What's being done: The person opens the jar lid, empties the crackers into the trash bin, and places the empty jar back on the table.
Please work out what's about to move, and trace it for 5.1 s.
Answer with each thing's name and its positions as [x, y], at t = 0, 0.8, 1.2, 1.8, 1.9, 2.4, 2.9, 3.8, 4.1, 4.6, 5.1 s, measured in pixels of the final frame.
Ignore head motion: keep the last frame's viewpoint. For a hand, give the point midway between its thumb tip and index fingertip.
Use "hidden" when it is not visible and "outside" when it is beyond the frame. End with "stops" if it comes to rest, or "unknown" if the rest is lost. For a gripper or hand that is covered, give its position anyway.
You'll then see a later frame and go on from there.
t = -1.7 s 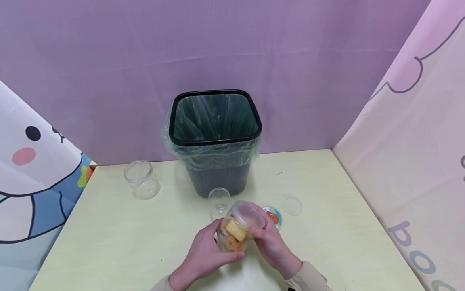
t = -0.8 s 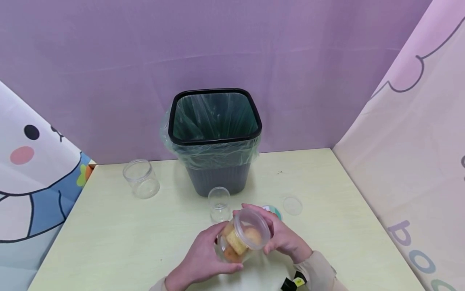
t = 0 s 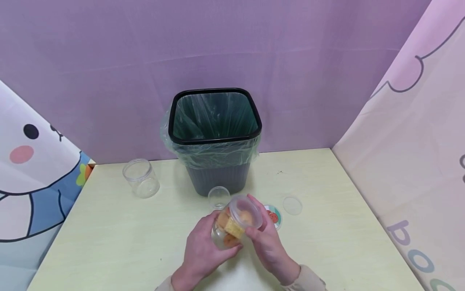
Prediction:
clear plastic cracker jar: [233, 226] [239, 242] [240, 243] [229, 222] [228, 221] [233, 224] [237, 227] [237, 242] [235, 233] [233, 224] [235, 226]
translucent screw lid: [246, 213] [251, 229] [252, 231] [240, 207] [240, 207] [247, 212] [250, 214] [249, 224] [246, 218] [248, 213] [249, 214]
bunch of golden crackers: [232, 227] [236, 246] [237, 247] [228, 225] [227, 224] [231, 226] [234, 233] [233, 247] [232, 238] [231, 226] [233, 230]
left hand: [231, 231] [237, 252] [237, 254] [229, 229] [226, 227] [231, 230] [235, 238] [233, 256] [234, 245] [228, 229] [229, 234]
right hand: [244, 210] [249, 226] [253, 225] [249, 210] [248, 209] [242, 209] [243, 213] [249, 221] [248, 220] [248, 211] [246, 213]

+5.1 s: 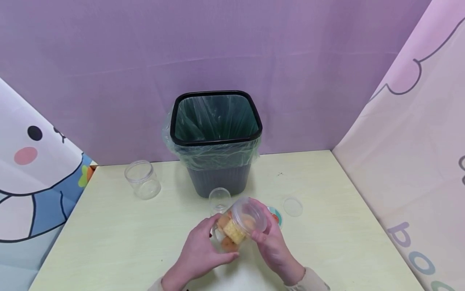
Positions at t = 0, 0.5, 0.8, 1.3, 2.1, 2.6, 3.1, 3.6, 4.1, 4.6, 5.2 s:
clear plastic cracker jar: [236, 227] [235, 230] [233, 231] [226, 227] [223, 226] [223, 225] [221, 224] [218, 222] [208, 217] [181, 196] [148, 171]
translucent screw lid: [250, 215] [252, 215] [258, 212] [275, 208] [318, 204] [317, 209] [318, 212] [318, 212] [318, 212] hidden hidden
bunch of golden crackers: [233, 231] [233, 234] [232, 235] [225, 231] [222, 230] [221, 230] [219, 229] [215, 226] [206, 221] [179, 201] [148, 175]
left hand: [230, 235] [231, 241] [230, 242] [224, 239] [221, 237] [220, 237] [219, 235] [215, 233] [206, 227] [181, 207] [147, 179]
right hand: [247, 214] [251, 213] [254, 210] [273, 208] [319, 202] [318, 205] [321, 202] [322, 197] [309, 186] [284, 161] [260, 132]

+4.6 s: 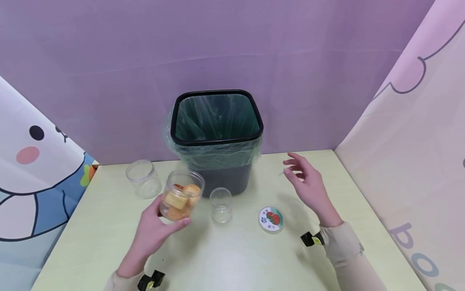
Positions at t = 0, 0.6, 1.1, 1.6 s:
clear plastic cracker jar: [182, 196] [149, 170] [144, 151] [146, 139]
bunch of golden crackers: [180, 200] [149, 175] [145, 155] [146, 143]
left hand: [181, 207] [147, 179] [142, 160] [143, 149]
right hand: [285, 161] [261, 132] [249, 119] [247, 116]

